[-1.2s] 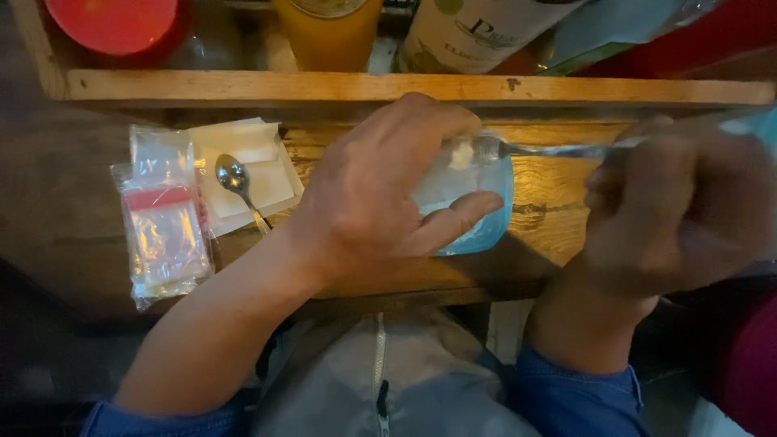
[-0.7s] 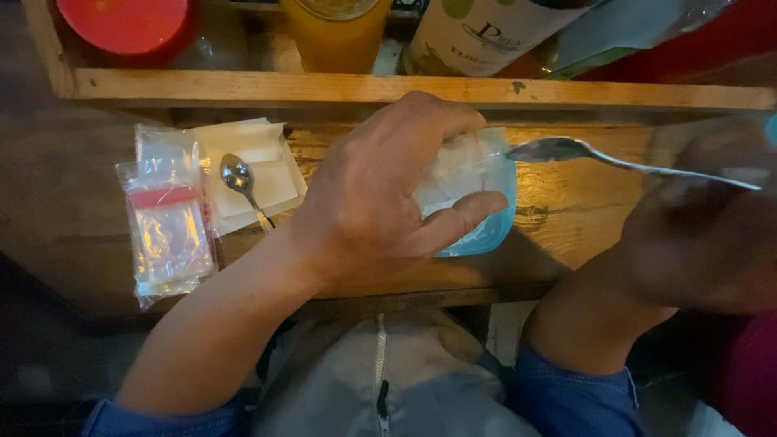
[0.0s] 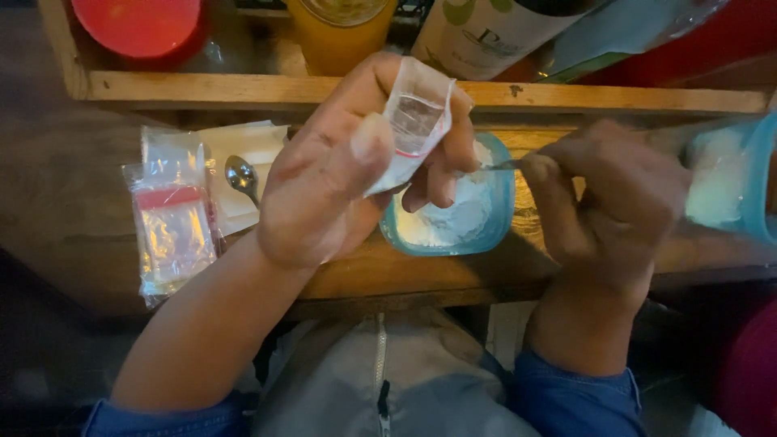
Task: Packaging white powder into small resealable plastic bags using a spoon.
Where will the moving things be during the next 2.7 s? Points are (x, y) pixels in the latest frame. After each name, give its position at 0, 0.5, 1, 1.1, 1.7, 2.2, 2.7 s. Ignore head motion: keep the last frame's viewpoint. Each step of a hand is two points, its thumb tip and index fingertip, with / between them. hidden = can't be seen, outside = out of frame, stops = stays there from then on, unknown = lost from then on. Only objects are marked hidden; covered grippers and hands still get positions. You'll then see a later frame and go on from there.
small clear zip bag with white powder: (410, 129) (410, 140) (461, 186) (476, 182) (493, 166) (498, 160) (509, 159)
left hand: (384, 139)/(453, 109) (366, 129)/(471, 117) (444, 158)/(501, 190) (455, 176)/(509, 188) (500, 192)/(489, 205) (494, 200)/(501, 172) (485, 176)/(494, 188)
right hand: (532, 155)/(540, 173) (537, 150)/(554, 165) (501, 171)/(518, 144) (496, 159)/(519, 157) (531, 158)/(542, 164) (563, 143)/(563, 142) (569, 133)/(572, 131)

